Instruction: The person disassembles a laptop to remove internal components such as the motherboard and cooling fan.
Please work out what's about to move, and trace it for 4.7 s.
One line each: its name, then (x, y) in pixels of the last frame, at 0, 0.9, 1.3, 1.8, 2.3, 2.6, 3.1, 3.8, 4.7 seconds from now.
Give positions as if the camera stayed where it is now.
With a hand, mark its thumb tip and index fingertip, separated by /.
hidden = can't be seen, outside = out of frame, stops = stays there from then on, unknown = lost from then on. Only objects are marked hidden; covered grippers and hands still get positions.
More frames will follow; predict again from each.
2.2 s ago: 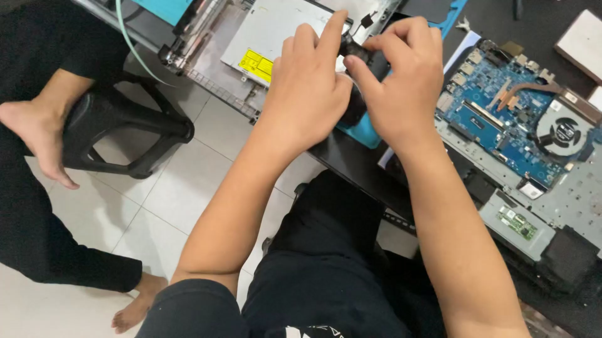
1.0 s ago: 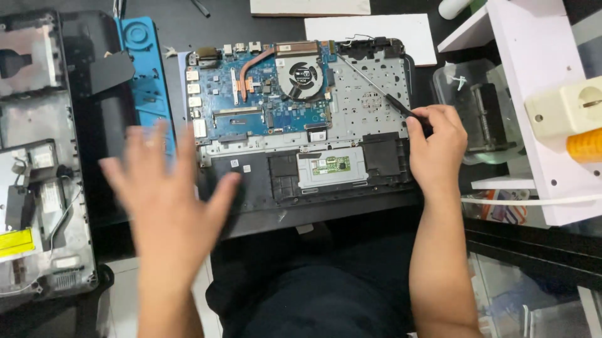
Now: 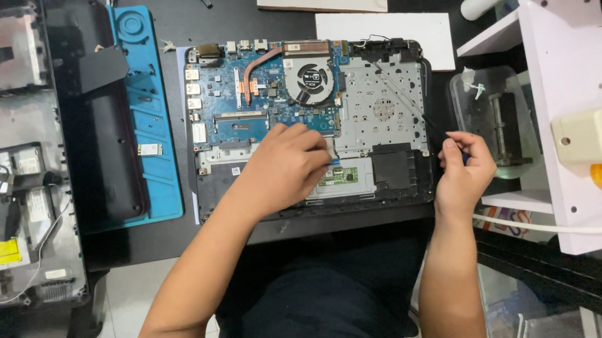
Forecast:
long screwdriver with dark handle: (425, 118) (412, 119) (413, 120) (416, 120) (420, 118) (437, 117) (445, 121) (362, 97) (385, 69)
left hand: (324, 171)/(322, 165) (311, 152)/(314, 113) (297, 147)/(305, 129) (299, 146)/(299, 138) (299, 146)/(302, 137) (288, 157)/(296, 137) (231, 136)/(188, 97) (216, 128)/(192, 98) (179, 118)/(190, 99)
right hand: (448, 139)/(448, 135) (429, 144)/(438, 137) (431, 146)/(439, 138) (434, 147)/(441, 140) (438, 146)/(444, 139) (458, 135)/(463, 130) (450, 149)/(456, 144) (351, 111)/(354, 98) (366, 94)/(355, 84)

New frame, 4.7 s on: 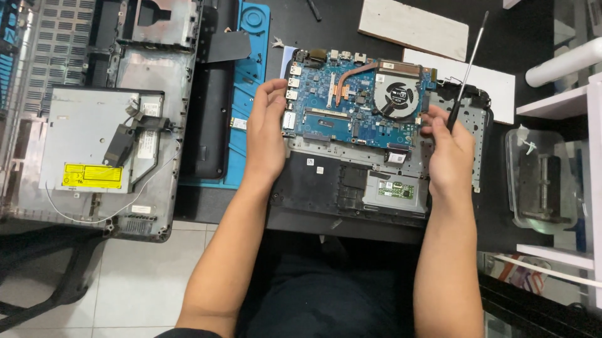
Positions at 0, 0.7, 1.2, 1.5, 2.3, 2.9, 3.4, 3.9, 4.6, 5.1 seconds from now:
long screwdriver with dark handle: (458, 101) (441, 89) (456, 80) (455, 100) (479, 170) (521, 197) (511, 196) (509, 186) (500, 178) (492, 178)
blue motherboard with cooling fan: (357, 103) (359, 100) (366, 97) (371, 107) (391, 185) (81, 89) (62, 93) (65, 107) stops
small black laptop speaker with tape: (123, 137) (123, 137) (123, 137) (123, 137) (123, 137) (123, 137) (123, 137) (123, 137) (136, 126) (144, 120)
left hand: (278, 97)/(287, 84) (274, 91)/(286, 83) (287, 97)/(292, 88) (302, 106)/(299, 92) (332, 204)/(333, 168) (40, 188)/outside (22, 184)/(9, 155) outside (182, 157)/(151, 131) (177, 154)/(143, 131)
right hand: (435, 119)/(424, 109) (426, 106)/(423, 103) (434, 100)/(429, 94) (435, 122)/(433, 118) (462, 191)/(455, 179) (528, 182)/(511, 177) (510, 187)/(493, 186) (499, 199)/(492, 180) (498, 199)/(500, 187) (496, 198)/(502, 191)

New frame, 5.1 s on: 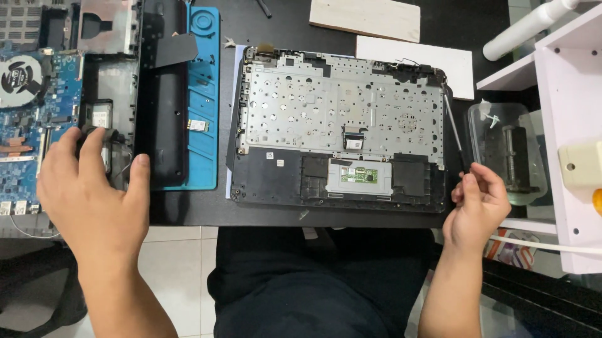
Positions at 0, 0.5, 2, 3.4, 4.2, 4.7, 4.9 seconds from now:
long screwdriver with dark handle: (462, 155) (462, 164) (501, 28) (507, 32) (507, 41) (506, 46) (502, 43)
left hand: (139, 164)/(100, 145) (227, 172)/(205, 142) (409, 240)/(431, 199) stops
right hand: (469, 174)/(473, 166) (487, 176)/(513, 178) (549, 2)/outside (515, 16)/outside (541, 7)/(560, 4) (546, 16)/(564, 24) (529, 19)/(550, 15)

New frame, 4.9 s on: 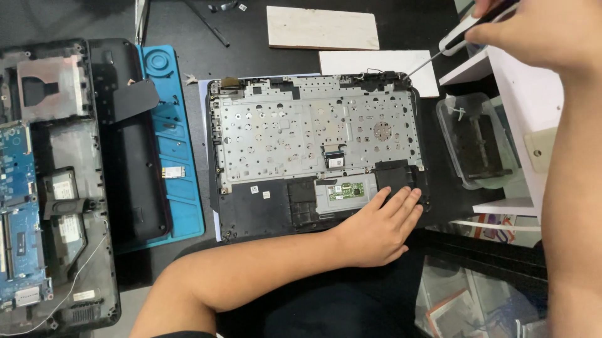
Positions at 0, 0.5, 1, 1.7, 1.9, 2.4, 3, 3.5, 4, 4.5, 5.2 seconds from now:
long screwdriver with dark handle: (451, 48) (452, 46) (456, 52) (443, 158) (432, 160) (424, 152) (442, 144) (474, 90) (467, 45) stops
left hand: (403, 249)/(418, 205) (405, 250)/(418, 206) (404, 250)/(417, 205) (354, 170)/(348, 144) (350, 173)/(346, 162) (200, 149)/(201, 155) (174, 147)/(160, 148) (403, 273)/(411, 237) (395, 267)/(416, 237) stops
right hand: (473, 25)/(489, 19) (475, 17)/(492, 16) (495, 19)/(511, 26) (472, 149)/(480, 142) (462, 150)/(469, 143) (451, 150)/(455, 143) (476, 156)/(477, 153) (515, 89)/(522, 92) (496, 19)/(510, 14) (499, 14)/(506, 13) (493, 13)/(504, 12)

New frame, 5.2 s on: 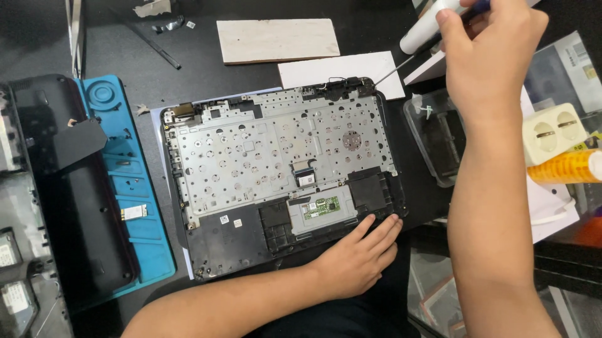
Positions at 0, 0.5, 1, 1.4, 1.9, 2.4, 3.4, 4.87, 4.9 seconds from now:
long screwdriver with dark handle: (425, 48) (425, 48) (426, 47) (423, 49) (420, 49) (421, 45) (415, 47) (437, 67) (441, 74)
right hand: (450, 18)/(461, 17) (451, 18)/(462, 11) (448, 15)/(463, 14) (438, 39)/(445, 30) (437, 31)/(439, 27) (452, 18)/(451, 13) (438, 16)/(451, 7) (471, 42)/(481, 44) (476, 49)/(485, 49)

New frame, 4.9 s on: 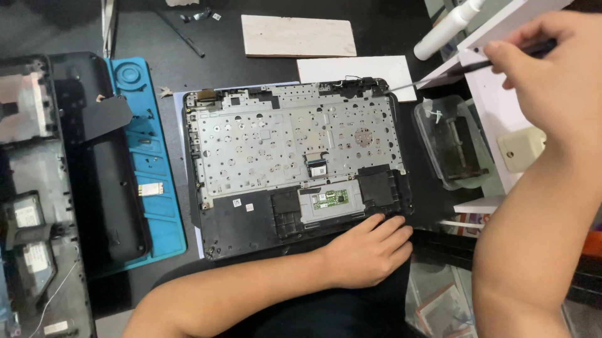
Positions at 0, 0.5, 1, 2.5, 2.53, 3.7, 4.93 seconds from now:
long screwdriver with dark handle: (456, 71) (405, 148) (395, 124) (447, 57) (443, 55) (426, 42) (422, 41)
left hand: (392, 270)/(402, 245) (305, 187)/(295, 166) (240, 188)/(239, 187) (389, 258)/(400, 239) (389, 260)/(402, 240) (384, 268)/(395, 238) (384, 267)/(394, 237)
right hand: (493, 46)/(502, 47) (438, 134)/(442, 134) (430, 120)/(430, 130) (494, 21)/(511, 19) (489, 19)/(504, 18) (463, 10)/(467, 6) (448, 4)/(461, 6)

